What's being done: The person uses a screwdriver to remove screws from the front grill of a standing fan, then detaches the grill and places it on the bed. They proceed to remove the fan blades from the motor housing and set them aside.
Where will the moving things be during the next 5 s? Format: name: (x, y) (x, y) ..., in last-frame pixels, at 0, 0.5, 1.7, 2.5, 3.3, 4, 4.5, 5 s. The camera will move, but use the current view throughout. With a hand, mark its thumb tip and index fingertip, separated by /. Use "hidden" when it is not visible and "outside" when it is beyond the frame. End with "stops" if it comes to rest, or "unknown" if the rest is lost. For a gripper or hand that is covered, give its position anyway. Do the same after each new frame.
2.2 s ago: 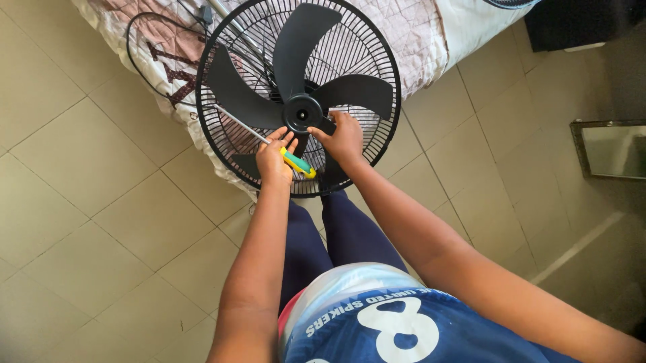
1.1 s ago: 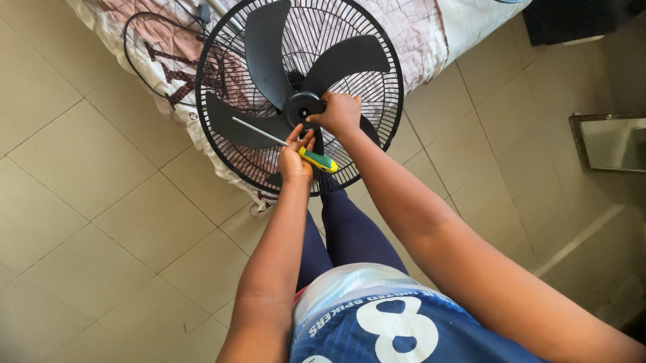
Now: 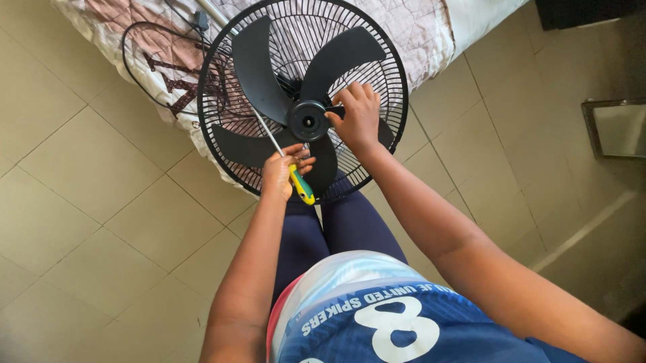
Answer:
black five-blade fan propeller: (308, 121) (302, 120) (308, 59) outside outside outside outside outside
yellow and green screwdriver: (288, 164) (276, 134) (256, 76) outside outside outside outside (359, 56)
left hand: (295, 159)/(300, 148) (281, 128)/(273, 111) (264, 67)/(266, 44) outside outside outside outside (322, 69)/(307, 56)
right hand: (328, 117)/(338, 105) (306, 137)/(303, 135) (315, 79)/(317, 75) outside outside outside outside (372, 68)/(365, 61)

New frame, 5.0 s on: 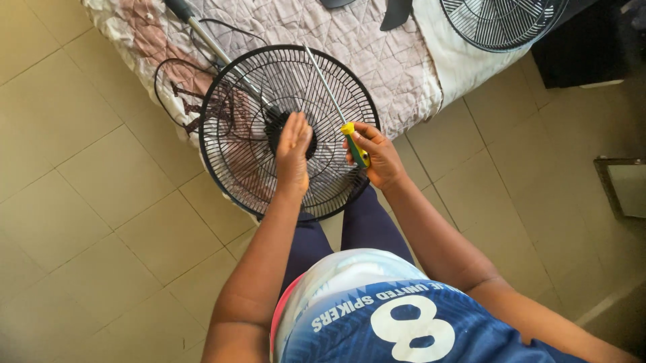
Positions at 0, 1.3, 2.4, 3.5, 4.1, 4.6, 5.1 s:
yellow and green screwdriver: (343, 122) (346, 145) (317, 115) (325, 90) (329, 99) (322, 97) (328, 89)
left hand: (306, 130)/(296, 116) (318, 163)/(296, 140) (313, 162)/(296, 139) (309, 156)/(299, 134) stops
right hand: (355, 135)/(350, 127) (353, 155)/(359, 144) (324, 120)/(329, 118) (316, 98)/(332, 83) (328, 94)/(336, 87) (330, 101)/(318, 91) (312, 89)/(330, 75)

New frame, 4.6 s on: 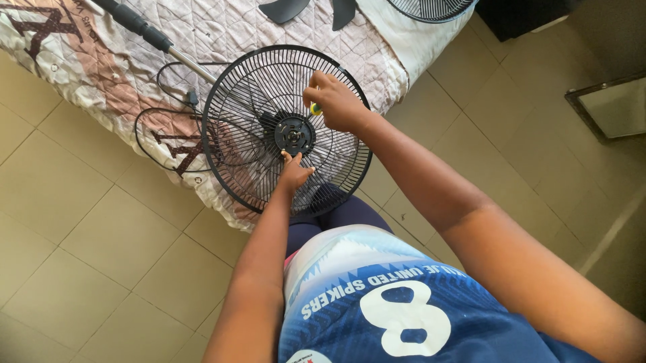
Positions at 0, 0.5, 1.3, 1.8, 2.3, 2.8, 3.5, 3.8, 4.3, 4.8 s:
right hand: (322, 110)/(308, 105) (303, 106)/(315, 87) (310, 126)/(305, 111) (310, 103)/(317, 98) (322, 111)/(312, 107) (310, 100)/(310, 90) (315, 108)/(310, 101) (313, 101)/(317, 91) (327, 116)/(308, 111) (312, 109)/(319, 90)

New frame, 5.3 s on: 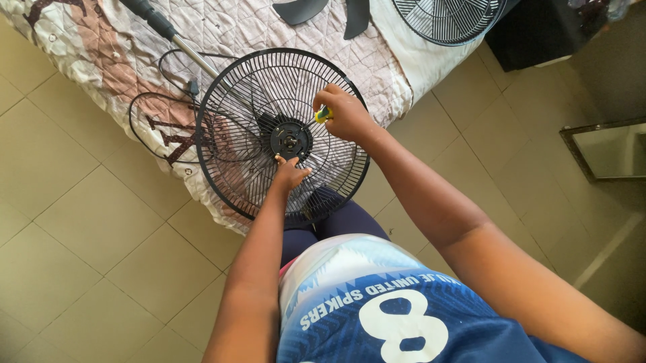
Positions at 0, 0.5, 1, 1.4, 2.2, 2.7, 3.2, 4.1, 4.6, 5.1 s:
yellow and green screwdriver: (321, 116) (324, 116) (325, 116) (343, 114) (339, 112) (341, 111) (338, 101) (340, 139) (335, 139) (326, 136)
small metal screw: hidden hidden (304, 129) (309, 125) (261, 101) (248, 100) (225, 42) hidden hidden hidden
left hand: (311, 168)/(296, 158) (311, 168)/(296, 159) (310, 168)/(295, 159) (302, 163)/(288, 152) (270, 106)/(263, 91) (248, 106)/(247, 96) (246, 65)/(226, 45) (304, 189)/(294, 167) stops
right hand: (327, 121)/(318, 110) (319, 123)/(326, 104) (331, 119)/(328, 109) (356, 112)/(358, 106) (375, 110)/(373, 108) (373, 111)/(370, 110) (368, 106)/(368, 107) (358, 138)/(360, 134) (352, 137)/(353, 134) (339, 136)/(341, 132)

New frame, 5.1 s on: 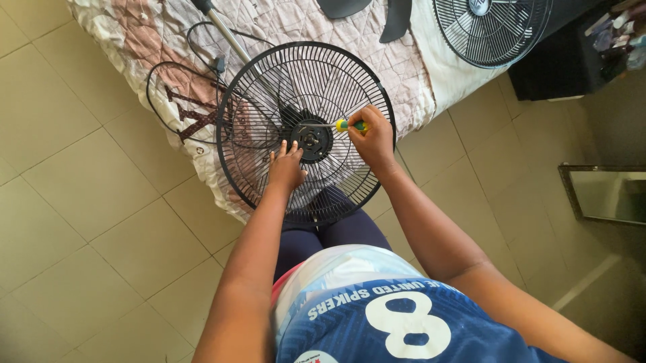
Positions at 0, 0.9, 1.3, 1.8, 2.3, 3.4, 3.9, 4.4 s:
yellow and green screwdriver: (338, 125) (318, 128) (303, 114) (313, 109) (316, 113) (320, 110) stops
right hand: (351, 128)/(355, 123) (316, 134)/(323, 121) (312, 130)/(301, 130) (309, 117)/(318, 103) (317, 123)/(306, 110) (318, 104)/(323, 97) (313, 106)/(322, 93) (320, 120)/(327, 96)

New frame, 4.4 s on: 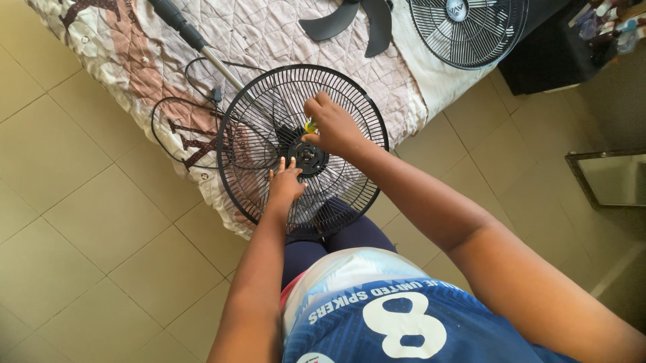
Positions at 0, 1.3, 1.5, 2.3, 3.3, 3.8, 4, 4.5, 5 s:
yellow and green screwdriver: (309, 127) (311, 128) (312, 128) (312, 127) (317, 127) (332, 131) (345, 133) (359, 114) (366, 99)
small metal screw: hidden hidden hidden hidden (297, 141) (294, 144) (290, 144) (289, 110) (246, 36)
left hand: (306, 185)/(301, 172) (306, 185)/(302, 171) (306, 185)/(301, 171) (305, 186)/(301, 172) (305, 187)/(301, 173) (303, 176)/(296, 165) (296, 156)/(281, 142) (285, 114)/(288, 109) (246, 37)/(252, 50)
right hand: (308, 139)/(312, 116) (310, 125)/(312, 119) (310, 140)/(312, 120) (315, 134)/(312, 120) (318, 126)/(320, 120) (346, 123)/(349, 119) (370, 124)/(372, 121) (397, 108)/(397, 110) (404, 100)/(403, 102)

